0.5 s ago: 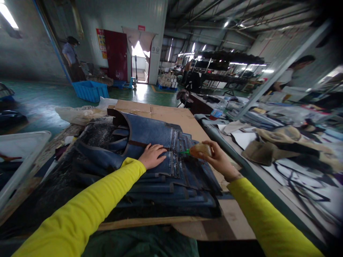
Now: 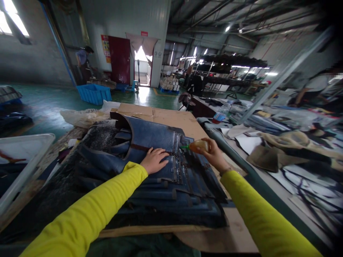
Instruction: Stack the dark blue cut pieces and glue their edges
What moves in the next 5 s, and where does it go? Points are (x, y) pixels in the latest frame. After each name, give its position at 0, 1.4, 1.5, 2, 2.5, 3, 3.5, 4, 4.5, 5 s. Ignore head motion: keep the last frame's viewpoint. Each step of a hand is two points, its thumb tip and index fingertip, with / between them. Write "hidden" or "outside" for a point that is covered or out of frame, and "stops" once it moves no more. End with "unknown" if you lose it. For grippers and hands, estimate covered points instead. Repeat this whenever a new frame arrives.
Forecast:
glue squeeze bottle with green nozzle: (198, 147) (205, 143) (204, 143) (210, 151) (205, 145) (212, 154) (215, 159) (217, 163) (226, 175) (229, 178)
right hand: (198, 148)/(202, 140) (205, 142)/(209, 134) (203, 141)/(208, 134) (209, 146)/(208, 140) (204, 143)/(207, 136) (213, 150)/(212, 143) (216, 155)/(215, 147) (217, 159)/(214, 151) (227, 169)/(220, 159) (232, 174)/(225, 163)

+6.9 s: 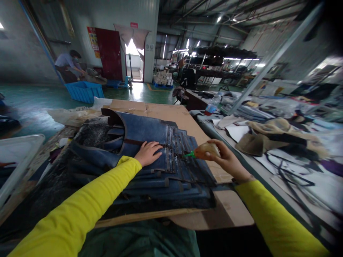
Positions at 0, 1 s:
glue squeeze bottle with green nozzle: (205, 152) (194, 135)
right hand: (207, 153)/(208, 142) (193, 136)/(197, 128)

